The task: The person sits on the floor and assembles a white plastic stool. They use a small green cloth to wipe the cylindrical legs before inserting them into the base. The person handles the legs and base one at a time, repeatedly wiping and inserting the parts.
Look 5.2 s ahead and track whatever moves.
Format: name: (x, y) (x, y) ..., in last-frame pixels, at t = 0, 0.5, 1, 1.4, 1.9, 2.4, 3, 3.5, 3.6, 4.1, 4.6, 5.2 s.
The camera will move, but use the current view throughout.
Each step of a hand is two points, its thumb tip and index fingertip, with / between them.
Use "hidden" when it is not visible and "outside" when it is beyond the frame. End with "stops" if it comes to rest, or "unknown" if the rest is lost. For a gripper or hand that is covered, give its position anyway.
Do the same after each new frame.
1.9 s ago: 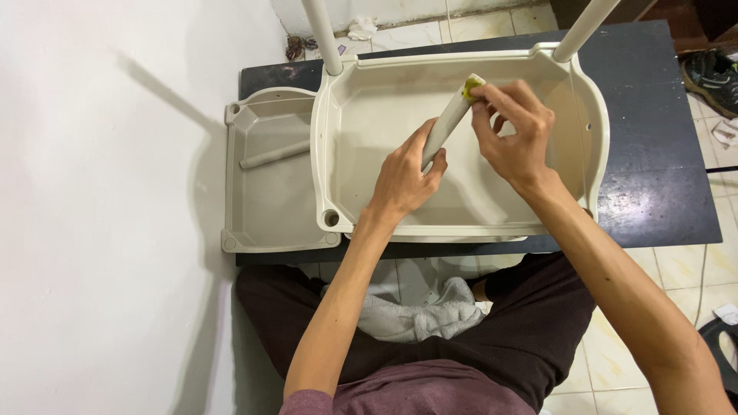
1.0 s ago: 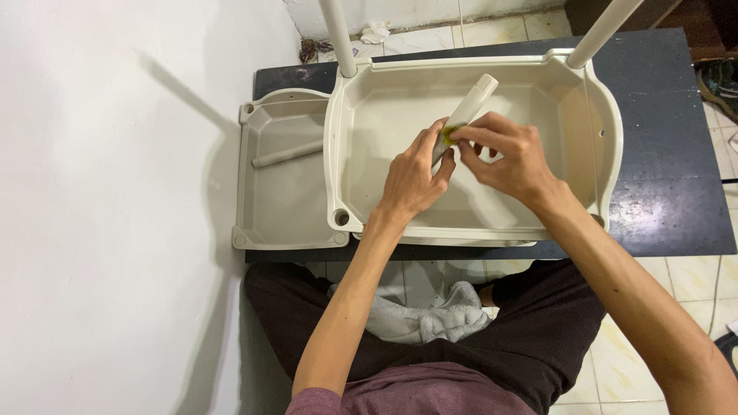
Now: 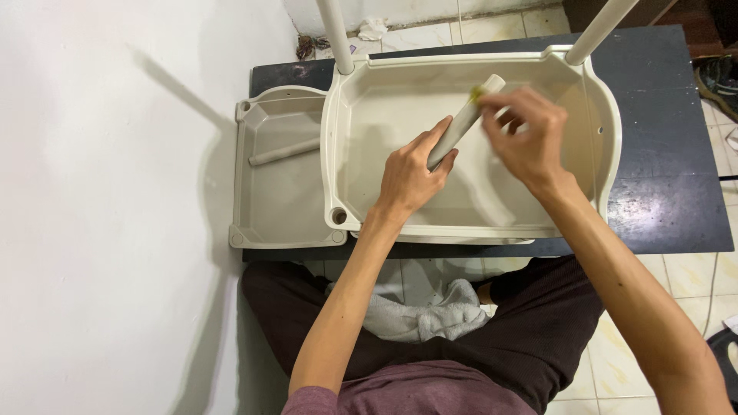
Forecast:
small green cloth: (477, 96) (485, 94) (459, 121) (469, 107) (457, 122) (456, 123) (480, 101) (490, 91) (480, 103) (455, 131) (455, 129) (495, 85)
right hand: (485, 109)/(480, 100) (491, 108)/(486, 95) (471, 134)/(462, 126) (478, 121)/(469, 108) (468, 130)/(461, 122) (472, 135)/(464, 125) (487, 113)/(480, 102) (497, 102)/(494, 90) (486, 115)/(480, 102) (470, 144)/(461, 132) (470, 141)/(461, 133) (498, 99)/(497, 88)

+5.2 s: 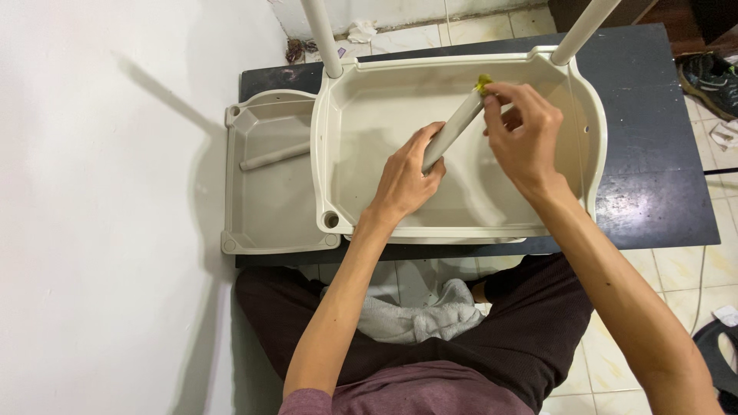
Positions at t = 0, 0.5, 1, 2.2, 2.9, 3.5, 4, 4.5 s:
small green cloth: (483, 85) (462, 102) (447, 121) (480, 82) (448, 123) (482, 83) (475, 94) (445, 132)
left hand: (439, 162)/(441, 125) (439, 160)/(439, 119) (439, 160)/(435, 127) (446, 149)/(437, 121) (448, 151)/(437, 125) (443, 153)/(437, 119) (449, 150)/(440, 119) (444, 157)/(437, 121)
right hand: (486, 99)/(485, 87) (469, 114)/(464, 103) (457, 134)/(449, 122) (484, 97)/(482, 82) (463, 135)/(454, 123) (487, 96)/(484, 81) (482, 108)/(478, 97) (460, 142)/(452, 134)

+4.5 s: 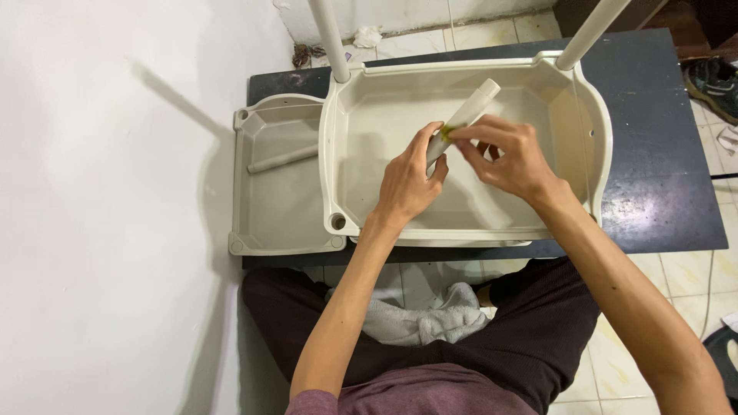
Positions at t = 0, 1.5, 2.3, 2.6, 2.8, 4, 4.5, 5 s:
small green cloth: (447, 134) (475, 103) (469, 109) (445, 137) (462, 111) (458, 121) (443, 143) (455, 125)
right hand: (463, 144)/(454, 136) (483, 112)/(479, 102) (475, 117)/(469, 107) (460, 141)/(452, 135) (471, 122)/(462, 112) (466, 132)/(460, 123) (459, 152)/(452, 142) (463, 136)/(456, 125)

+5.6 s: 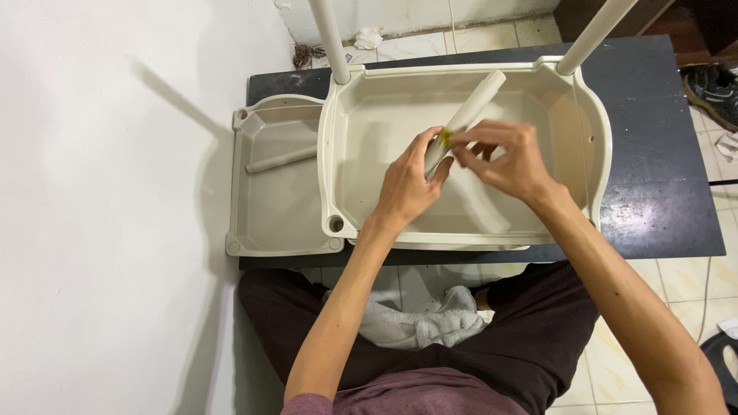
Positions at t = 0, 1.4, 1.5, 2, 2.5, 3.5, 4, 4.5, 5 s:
white plastic cylindrical leg: (458, 124) (459, 125) (459, 124) (463, 121) (465, 125) (412, 104) (459, 118) (459, 122) (467, 123)
small green cloth: (445, 138) (466, 114) (442, 140) (459, 120) (490, 93) (455, 123) (452, 120) (456, 129) (457, 128)
left hand: (450, 163)/(440, 128) (442, 163)/(443, 127) (442, 162)/(444, 125) (447, 160)/(447, 124) (454, 152)/(442, 134) (433, 131)/(424, 124) (452, 159)/(438, 138) (454, 160)/(443, 147) (460, 161)/(446, 146)
right hand: (460, 149)/(452, 139) (473, 125)/(466, 113) (458, 150)/(450, 140) (470, 128)/(461, 120) (507, 102)/(503, 94) (469, 127)/(464, 120) (464, 132)/(457, 121) (464, 142)/(461, 133) (471, 139)/(461, 129)

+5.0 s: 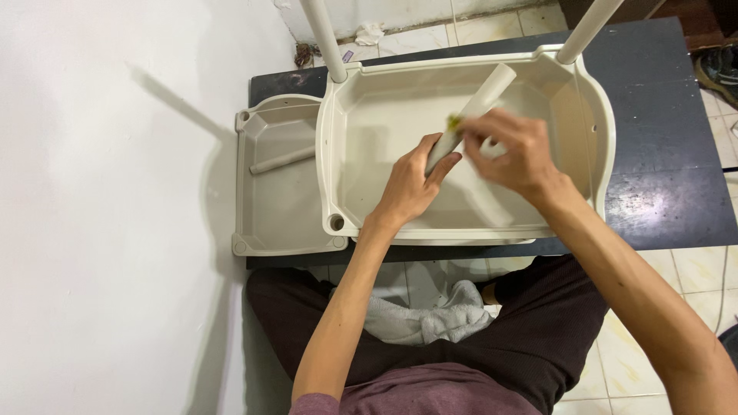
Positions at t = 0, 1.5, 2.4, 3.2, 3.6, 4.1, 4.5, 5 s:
small green cloth: (454, 123) (455, 116) (452, 128) (444, 141) (452, 134) (471, 104) (464, 117) (477, 103)
left hand: (458, 157)/(445, 142) (455, 158)/(443, 128) (451, 158)/(444, 130) (448, 160)/(437, 131) (450, 158)/(442, 136) stops
right hand: (468, 134)/(458, 124) (464, 129)/(458, 118) (468, 140)/(459, 129) (463, 153)/(455, 147) (467, 146)/(460, 139) (477, 115)/(476, 104) (472, 125)/(469, 116) (482, 112)/(481, 102)

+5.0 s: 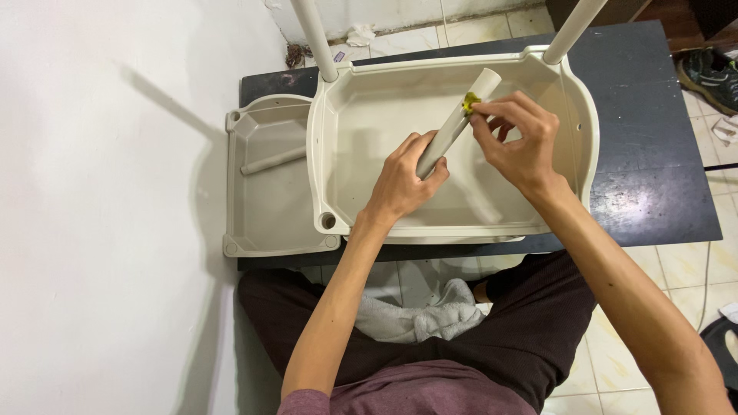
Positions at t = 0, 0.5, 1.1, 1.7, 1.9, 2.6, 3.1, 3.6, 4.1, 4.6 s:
small green cloth: (470, 104) (460, 116) (446, 134) (462, 117) (443, 139) (454, 119) (444, 135) (467, 105) (496, 86) (469, 106)
right hand: (476, 113)/(474, 103) (466, 128)/(462, 122) (458, 147)/(451, 138) (467, 129)/(463, 119) (459, 150)/(451, 142) (464, 136)/(459, 125) (457, 145)/(456, 136) (472, 117)/(470, 107) (495, 95)/(498, 85) (477, 118)/(472, 109)

